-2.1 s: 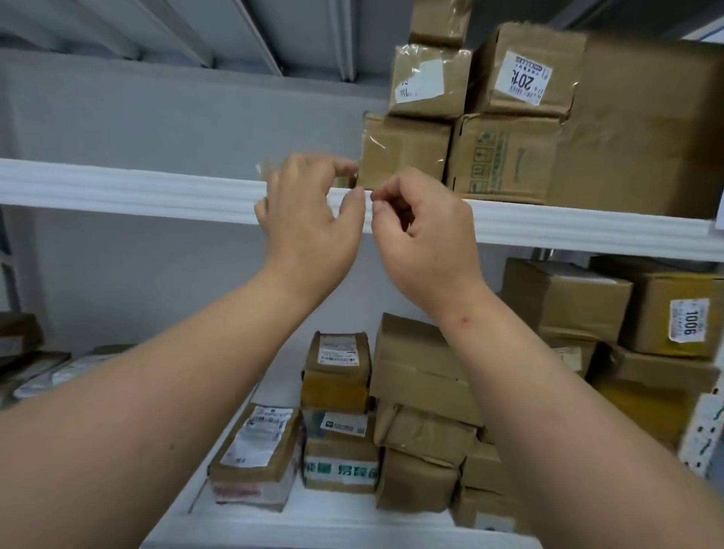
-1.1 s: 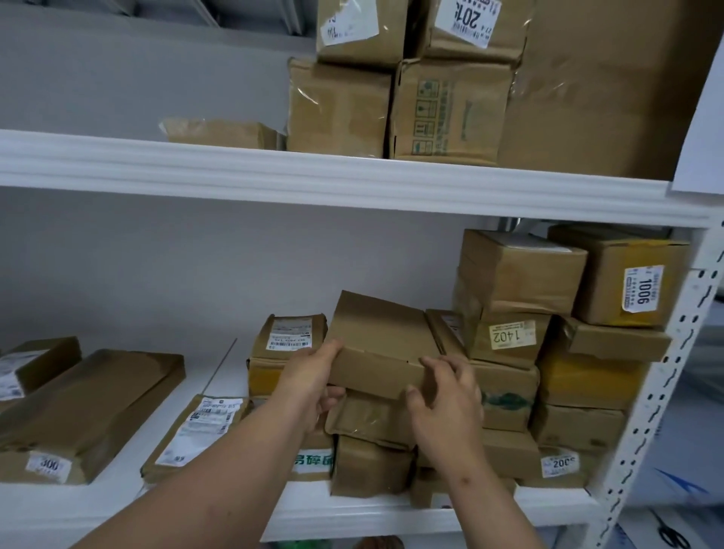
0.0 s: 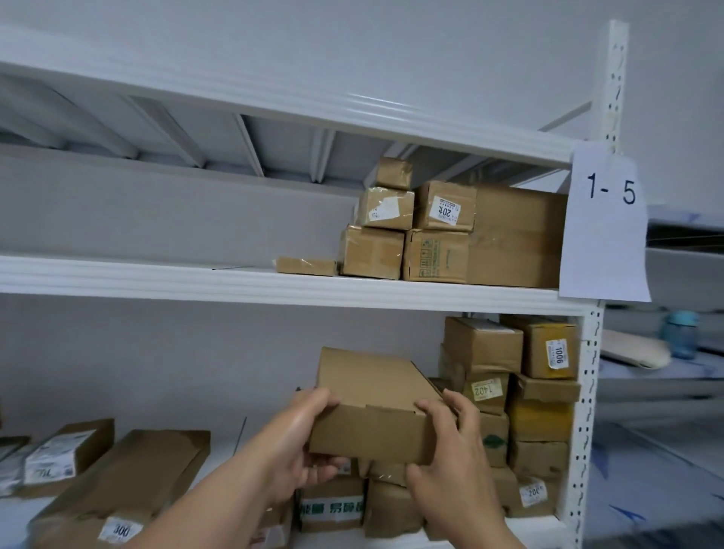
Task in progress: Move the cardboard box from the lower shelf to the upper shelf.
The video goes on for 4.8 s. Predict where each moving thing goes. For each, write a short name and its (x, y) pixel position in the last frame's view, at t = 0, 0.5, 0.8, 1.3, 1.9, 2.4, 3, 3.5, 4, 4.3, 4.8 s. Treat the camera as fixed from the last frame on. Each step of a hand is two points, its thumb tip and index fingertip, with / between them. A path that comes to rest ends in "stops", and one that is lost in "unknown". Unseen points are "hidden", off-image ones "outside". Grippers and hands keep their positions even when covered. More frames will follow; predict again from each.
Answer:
plain flat cardboard box: (373, 405) (382, 404) (358, 396) (143, 230) (140, 211) (206, 213) (204, 234) (202, 237) (266, 248) (274, 248) (239, 246)
small thin cardboard box: (307, 267) (307, 267) (307, 267) (307, 267) (307, 267) (307, 267) (281, 257) (287, 211) (284, 229) (298, 231) (252, 219)
left hand: (340, 400)/(338, 418) (323, 349)/(308, 402) (259, 319)/(231, 378) (57, 171)/(77, 209) (132, 183)/(138, 208) (200, 188)/(210, 208) (177, 203)/(184, 218) (186, 212)/(191, 229) (260, 231)/(263, 244) (253, 226)/(259, 212) (199, 192)/(206, 202)
right hand: (404, 464)/(410, 402) (403, 432)/(407, 360) (360, 422)/(365, 338) (224, 300)/(246, 205) (225, 251)/(236, 201) (272, 237)/(282, 189) (265, 266)/(291, 268) (292, 210)/(302, 215) (285, 208)/(304, 227) (314, 226)/(319, 220) (259, 226)/(263, 207)

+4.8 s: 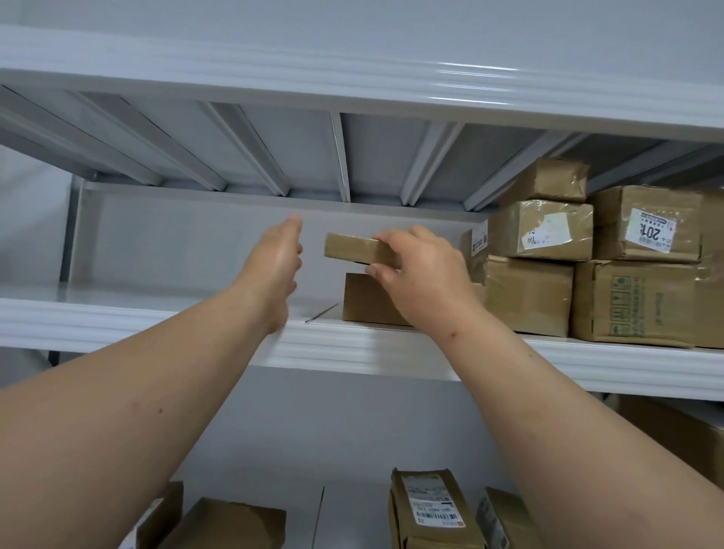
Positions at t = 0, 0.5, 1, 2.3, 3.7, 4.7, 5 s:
small thin cardboard box: (360, 250) (292, 293) (308, 307) (300, 305) stops
crumpled clear-taped cardboard box: (509, 521) (509, 521) (509, 521) (509, 521) (546, 533) (381, 183) (430, 215)
left hand: (291, 216)/(298, 229) (285, 276)/(279, 258) (291, 291)/(297, 264) outside (547, 519)/outside outside (376, 175)/(360, 138)
right hand: (370, 259)/(373, 233) (294, 294)/(301, 279) (328, 310)/(334, 310) outside (711, 529)/(679, 486) (568, 84)/outside (514, 197)/(530, 134)

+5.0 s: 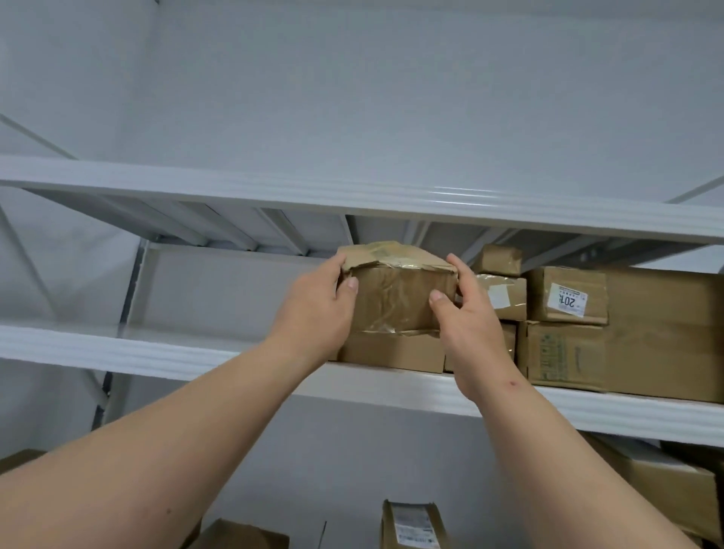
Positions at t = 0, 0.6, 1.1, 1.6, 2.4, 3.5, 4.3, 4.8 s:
crumpled clear-taped cardboard box: (396, 290) (409, 307) stops
small box with yellow tape: (413, 526) (413, 526) (413, 526) (413, 526) (413, 526) (413, 526) outside outside
left hand: (350, 275)/(344, 249) (375, 296)/(374, 275) (381, 313)/(366, 273) (369, 429)/(355, 382) outside outside/(375, 541) (399, 540)/outside outside
right hand: (435, 287)/(446, 248) (441, 314)/(445, 276) (456, 324)/(457, 299) (476, 460)/(466, 449) outside outside outside outside

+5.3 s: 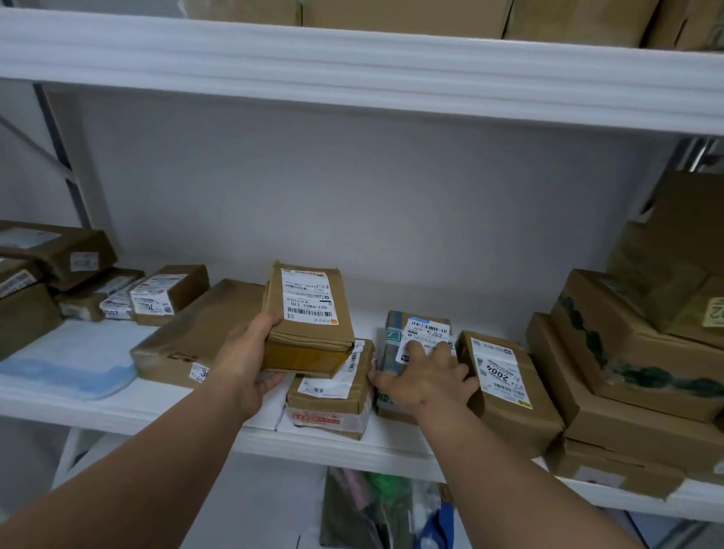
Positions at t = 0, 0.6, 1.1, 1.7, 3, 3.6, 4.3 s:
small box with yellow tape: (308, 318) (302, 288) (284, 308) outside outside outside outside
box with green-lettered white tape: (414, 360) (440, 292) (462, 311) (269, 68) outside outside outside
left hand: (280, 310)/(273, 320) (264, 286)/(281, 292) (214, 319)/(253, 315) outside outside outside outside
right hand: (369, 370)/(407, 352) (510, 296)/(451, 293) (572, 313)/(483, 313) unknown

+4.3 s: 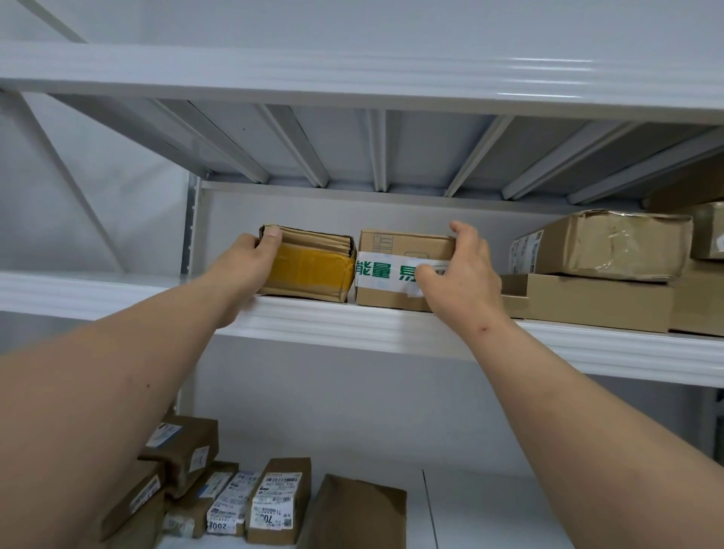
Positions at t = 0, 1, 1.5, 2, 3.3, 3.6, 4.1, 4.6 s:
left hand: (273, 223)/(266, 243) (319, 372)/(281, 356) outside outside outside outside outside outside
right hand: (422, 265)/(449, 222) (461, 408)/(465, 378) outside outside outside outside outside outside

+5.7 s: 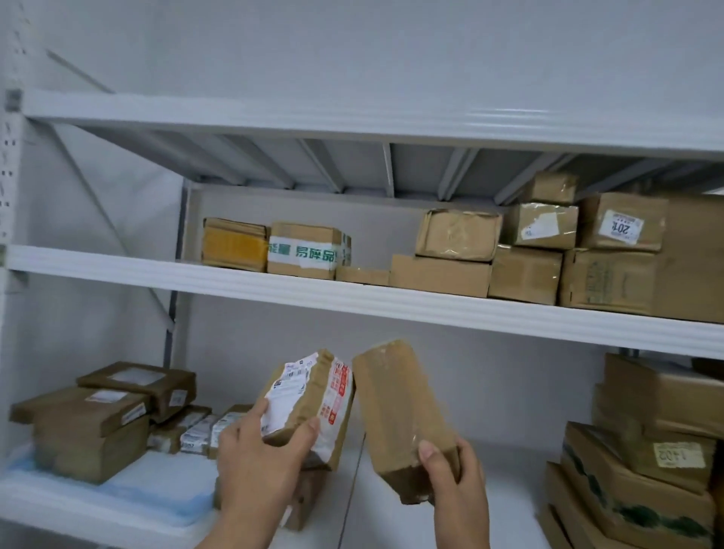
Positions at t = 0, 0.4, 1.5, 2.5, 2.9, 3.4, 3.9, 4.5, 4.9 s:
small box with red-lettered tape: (308, 408) (201, 332) (232, 181) (243, 203) (210, 201) hidden hidden hidden hidden
brown wrapped box labelled 2004: (405, 419) (312, 335) (295, 188) (305, 199) (317, 201) (317, 201) hidden hidden hidden
left hand: (313, 418)/(265, 402) (205, 347)/(153, 327) (247, 177)/(215, 156) (241, 179)/(233, 175) (275, 200)/(276, 190) (420, 353)/(420, 346) (536, 476)/(526, 462) (641, 375)/(602, 369) (670, 352)/(623, 368)
right hand: (408, 439)/(433, 423) (302, 374)/(341, 353) (272, 167)/(313, 166) (284, 175)/(317, 168) (307, 215)/(316, 210) (438, 381)/(437, 383) (586, 496)/(580, 485) outside outside

